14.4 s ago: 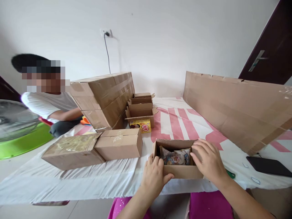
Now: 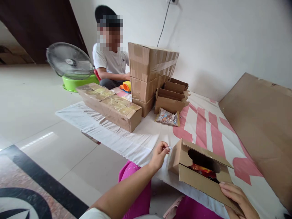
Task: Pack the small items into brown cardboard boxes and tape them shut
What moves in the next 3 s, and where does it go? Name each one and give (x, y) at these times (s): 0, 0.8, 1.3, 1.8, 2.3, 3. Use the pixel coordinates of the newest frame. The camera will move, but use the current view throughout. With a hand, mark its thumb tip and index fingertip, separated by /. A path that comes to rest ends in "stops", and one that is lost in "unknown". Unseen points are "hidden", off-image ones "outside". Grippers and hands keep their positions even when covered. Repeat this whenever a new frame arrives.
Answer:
brown cardboard box with a short tape strip: (201, 170) (209, 169) (209, 169) (209, 169) (208, 170) (205, 169)
small paper clip: (169, 148) (226, 209) outside outside stops
left hand: (170, 148)/(168, 149) (185, 197)/(184, 196) (183, 192)/(180, 190) (173, 167)/(170, 160) (192, 153)/(190, 151) (191, 153)/(191, 151)
right hand: (226, 201)/(221, 190) (222, 207)/(218, 211) unknown

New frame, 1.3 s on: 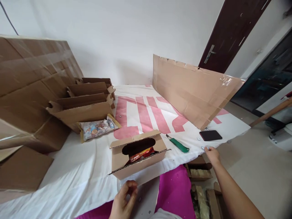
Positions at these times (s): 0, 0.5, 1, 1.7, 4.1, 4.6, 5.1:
small paper clip: (187, 159) (205, 151) (205, 151) (205, 151) (205, 151) (205, 151) hidden
left hand: (138, 189)/(137, 188) (109, 182)/(103, 179) (119, 153)/(122, 151) (119, 154)/(122, 151) (119, 177)/(129, 172) (139, 166)/(129, 157) (122, 162)/(114, 154)

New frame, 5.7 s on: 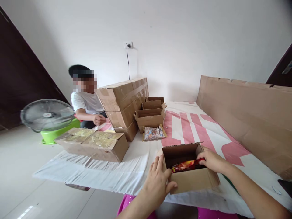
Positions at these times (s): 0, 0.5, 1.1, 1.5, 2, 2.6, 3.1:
brown cardboard box with a short tape strip: (187, 167) (182, 154) (154, 138) (153, 141) stops
red snack packet: (187, 165) (228, 187) (262, 214) (205, 186) (244, 152) (204, 169) (153, 158)
left hand: (174, 185)/(170, 174) (160, 171)/(166, 159) (131, 143)/(134, 135) (178, 181)/(172, 163) unknown
right hand: (198, 161)/(196, 162) (210, 148)/(204, 144) (225, 165)/(219, 164) (203, 176)/(204, 167) (221, 154)/(219, 150) (194, 162)/(192, 158) (169, 164)/(166, 155)

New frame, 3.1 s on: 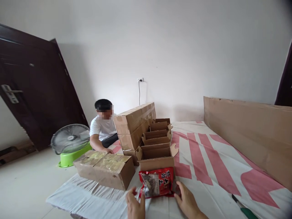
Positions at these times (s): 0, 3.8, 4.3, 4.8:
red snack packet: (157, 182) (158, 148) stops
left hand: (144, 191)/(139, 187) (161, 158)/(158, 148) (146, 181)/(147, 175) (97, 161)/(95, 161)
right hand: (178, 195)/(174, 182) (177, 196)/(177, 199) (177, 196)/(177, 198) (177, 195)/(178, 195)

